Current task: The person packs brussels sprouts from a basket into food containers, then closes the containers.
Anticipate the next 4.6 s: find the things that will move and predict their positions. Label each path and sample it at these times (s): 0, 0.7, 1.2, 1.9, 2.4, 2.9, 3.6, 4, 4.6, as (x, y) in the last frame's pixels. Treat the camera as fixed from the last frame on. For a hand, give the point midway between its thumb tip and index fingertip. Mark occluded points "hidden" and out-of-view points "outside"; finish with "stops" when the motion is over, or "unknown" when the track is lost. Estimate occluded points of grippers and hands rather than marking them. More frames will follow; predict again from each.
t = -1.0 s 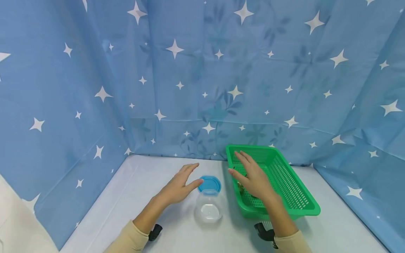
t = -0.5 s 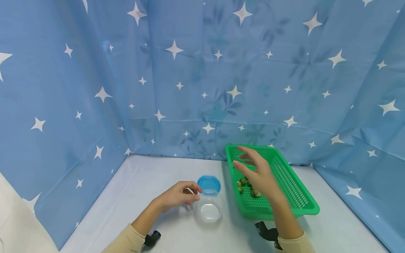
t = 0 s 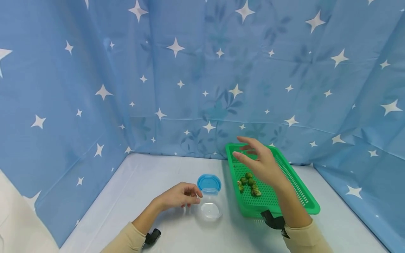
right hand: (239, 146) (240, 140) (246, 139) (249, 149) (248, 156) (248, 164) (250, 173) stops

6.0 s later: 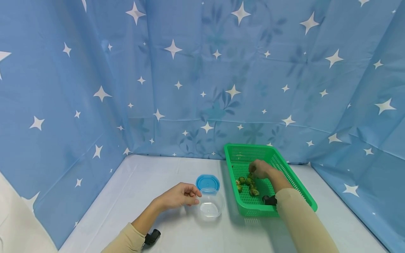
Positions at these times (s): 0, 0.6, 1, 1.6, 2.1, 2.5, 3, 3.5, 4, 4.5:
green brussels sprout: (251, 172) (251, 173) (250, 169) (247, 153) (242, 146) (242, 141) (242, 145) (236, 156) (232, 161) (226, 166)
right hand: (254, 174) (252, 173) (250, 169) (248, 153) (243, 146) (245, 141) (247, 145) (240, 157) (235, 162) (229, 167)

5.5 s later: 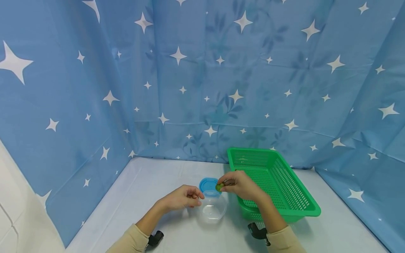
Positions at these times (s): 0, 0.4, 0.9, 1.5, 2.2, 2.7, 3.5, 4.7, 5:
green brussels sprout: (219, 187) (218, 191) (215, 197) (214, 198) (216, 199) (217, 200) (217, 203) (214, 214) (214, 214)
right hand: (222, 189) (220, 193) (217, 198) (217, 198) (218, 199) (219, 200) stops

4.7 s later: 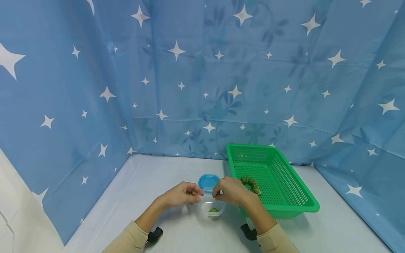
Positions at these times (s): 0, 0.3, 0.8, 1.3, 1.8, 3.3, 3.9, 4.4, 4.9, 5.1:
right hand: (217, 200) (217, 200) (215, 195) (215, 186) (224, 173) (239, 152) (244, 152) (247, 156) (247, 162) (248, 165)

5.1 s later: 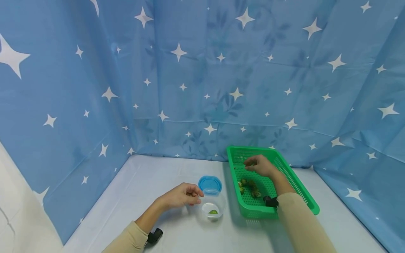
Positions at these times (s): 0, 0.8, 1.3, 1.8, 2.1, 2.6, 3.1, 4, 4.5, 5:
green brussels sprout: (244, 182) (244, 182) (244, 182) (244, 182) (244, 182) (244, 182) (243, 181) (243, 173) (240, 162) (240, 155)
right hand: (248, 167) (248, 174) (247, 177) (247, 180) (247, 181) (247, 181) (246, 182) (244, 174) (243, 162) (243, 155)

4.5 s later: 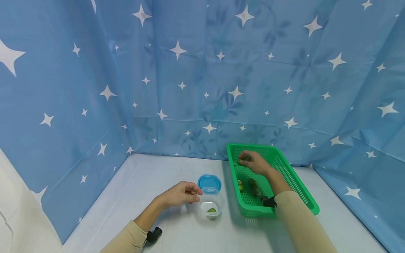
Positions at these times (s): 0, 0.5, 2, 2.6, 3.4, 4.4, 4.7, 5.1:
green brussels sprout: (240, 161) (239, 154) (230, 141) (226, 147) (223, 161) (217, 170) (215, 174) (211, 181)
right hand: (242, 161) (243, 154) (234, 143) (232, 149) (228, 162) (221, 171) (218, 176) (214, 183)

